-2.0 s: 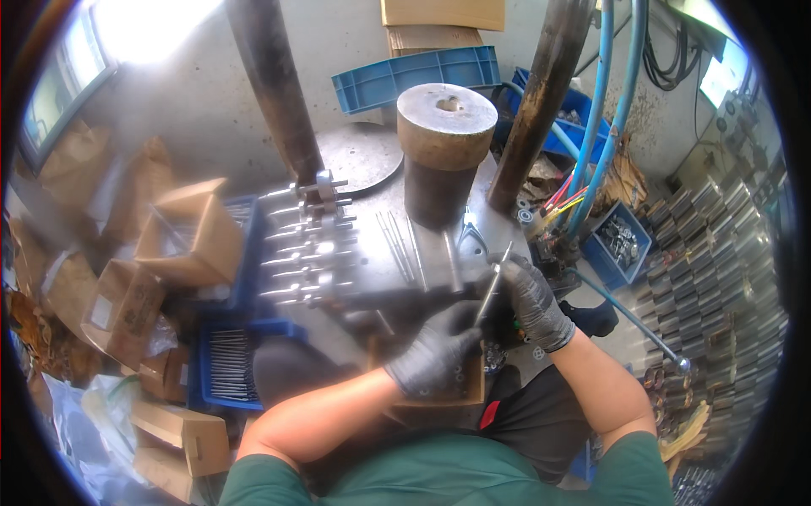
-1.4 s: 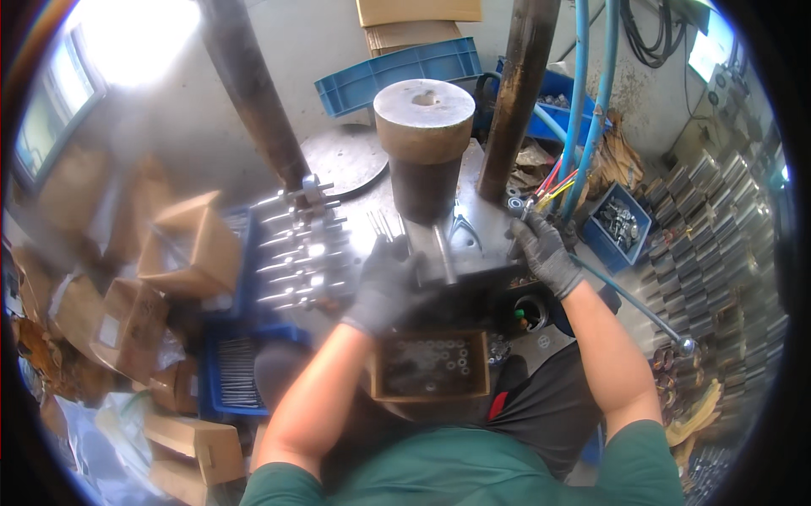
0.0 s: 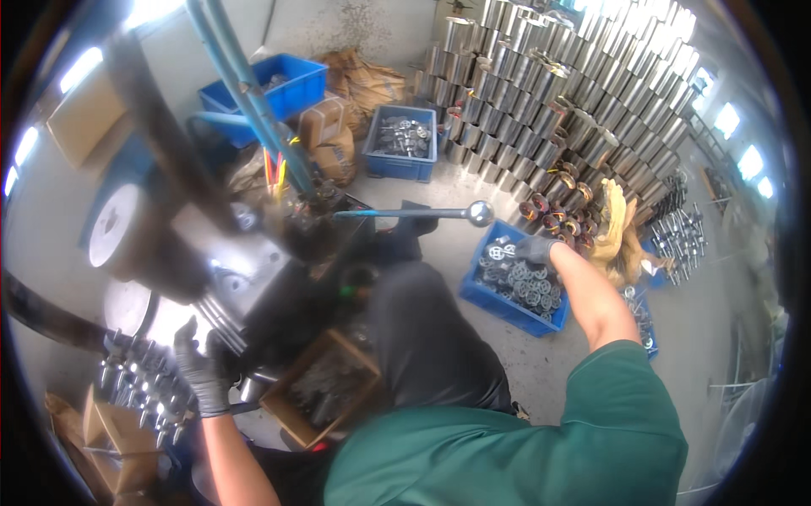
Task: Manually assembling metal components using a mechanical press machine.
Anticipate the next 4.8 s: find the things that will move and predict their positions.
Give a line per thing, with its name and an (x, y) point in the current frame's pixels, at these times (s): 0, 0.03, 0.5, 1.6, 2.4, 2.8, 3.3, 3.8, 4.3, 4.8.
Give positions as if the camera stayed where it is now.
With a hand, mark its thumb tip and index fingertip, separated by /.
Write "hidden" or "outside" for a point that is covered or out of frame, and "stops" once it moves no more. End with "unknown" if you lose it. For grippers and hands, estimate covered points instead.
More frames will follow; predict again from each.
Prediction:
steel shaft with collar: hidden hidden (551, 253) (550, 259) (424, 298) (281, 331) (316, 322) (308, 314) (293, 304) (286, 315)
round metal rotor disc: hidden hidden (497, 255) (501, 258) (374, 259) (230, 317) (127, 220) (122, 199) (119, 203) (114, 212)
blue press lever with ball knob: (412, 213) (412, 213) (412, 213) (412, 213) (412, 213) (412, 213) (412, 213) (412, 213) (412, 213) (371, 221)
left hand: (213, 334)/(195, 318) (206, 331)/(189, 317) (193, 326)/(183, 325) (198, 337)/(188, 332) (243, 325)/(237, 314) (317, 326)/(313, 304) (351, 335)/(356, 326) (329, 319)/(332, 314) (307, 309)/(315, 300) (307, 319)/(311, 314)
right hand: (511, 257)/(514, 259) (517, 258)/(520, 257) (506, 256)/(505, 253) (493, 259)/(499, 247) (376, 276)/(372, 256) (251, 336)/(237, 311) (138, 233)/(136, 183) (124, 207)/(125, 173) (128, 200)/(127, 174) (385, 227)/(367, 209)

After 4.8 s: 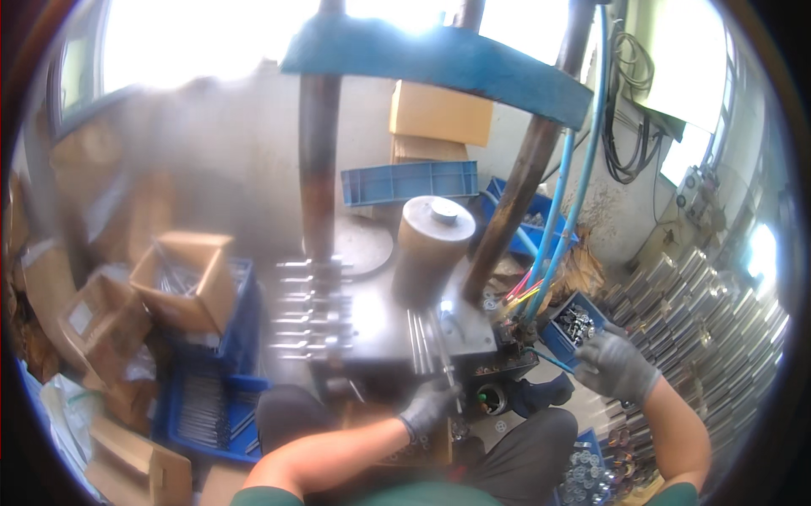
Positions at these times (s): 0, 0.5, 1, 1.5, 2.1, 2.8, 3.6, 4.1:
steel shaft with collar: (449, 373) (381, 273) (395, 146) (429, 135) (438, 142) stops
blue press lever with ball knob: (561, 366) (576, 354) (580, 318) (571, 352) (560, 385) (561, 383) (582, 333) (554, 389)
left hand: (461, 388)/(462, 387) (435, 307)/(420, 260) (422, 174)/(412, 155) (430, 177)/(429, 163) (443, 185)/(440, 188) (441, 183)/(438, 185) (448, 174)/(440, 181) (437, 158)/(435, 178)
right hand: (580, 374)/(580, 358) (599, 343)/(607, 328) (591, 266)/(603, 254) (593, 349)/(600, 333) (571, 434)/(576, 431) (575, 430)/(579, 427) (622, 287)/(625, 277) (567, 447)/(575, 443)

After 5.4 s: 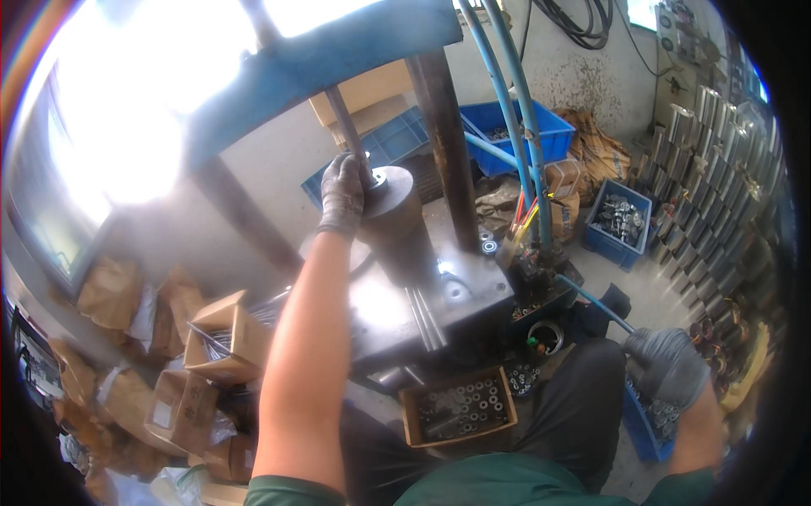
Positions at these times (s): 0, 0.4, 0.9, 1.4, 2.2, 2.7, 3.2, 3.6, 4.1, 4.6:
steel shaft with collar: (351, 137) (351, 136) (348, 133) (448, 290) (471, 358) (303, 300) stops
round metal rotor disc: (375, 181) (375, 181) (376, 183) (426, 268) (487, 377) (321, 292) stops
blue press lever with ball knob: (599, 305) (599, 294) (589, 231) (596, 235) (602, 278) (602, 281) (596, 290) (615, 297) stops
left hand: (352, 156)/(364, 160) (354, 157)/(363, 158) (365, 155)/(364, 145) (460, 289)/(464, 276) (468, 340)/(482, 352) (322, 295)/(330, 292) (314, 306)/(317, 300) (419, 311)/(412, 301) (417, 309)/(416, 304) (420, 342)/(426, 322)
right hand: (631, 364)/(633, 355) (638, 317)/(639, 310) (584, 141)/(589, 138) (594, 160)/(602, 159) (643, 251)/(641, 240) (643, 257)/(642, 243) (632, 304)/(631, 288) (569, 370)/(556, 349) (501, 407)/(498, 404) (485, 420)/(482, 414)

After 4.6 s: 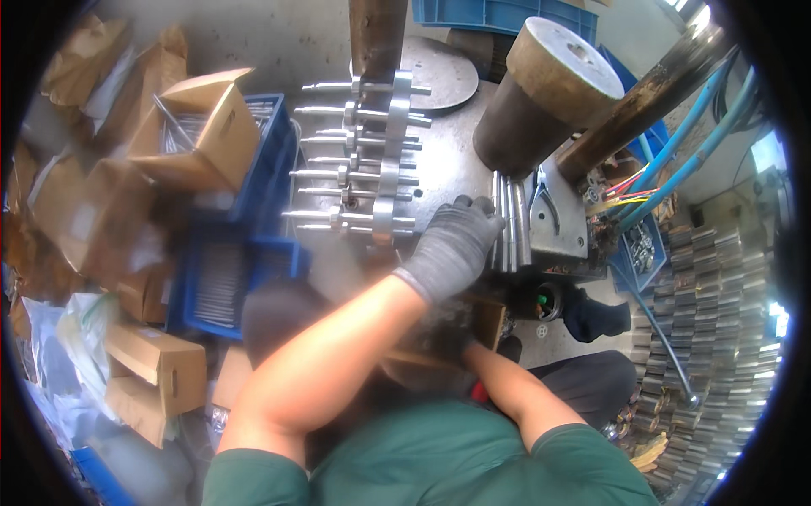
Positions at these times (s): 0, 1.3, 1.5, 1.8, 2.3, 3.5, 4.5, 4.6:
steel shaft: (495, 221) (505, 182) (529, 189) (566, 263) (571, 270) (611, 233) (604, 434) (603, 435)
small metal washer: hidden (538, 298) (571, 252) (590, 234) (584, 246) (604, 230) hidden hidden
left hand: (470, 243)/(488, 223) (501, 203)/(492, 189) (527, 226)/(516, 213) (548, 305)/(540, 287) (548, 315)/(540, 294) (505, 204)/(493, 189) (453, 183)/(451, 171) (451, 182)/(451, 171)
right hand: (434, 337)/(432, 327) (538, 307)/(534, 295) (570, 261)/(567, 259) (593, 245)/(589, 221) (606, 244)/(591, 228) (598, 233)/(594, 219) (575, 429)/(578, 427) (572, 430)/(575, 427)

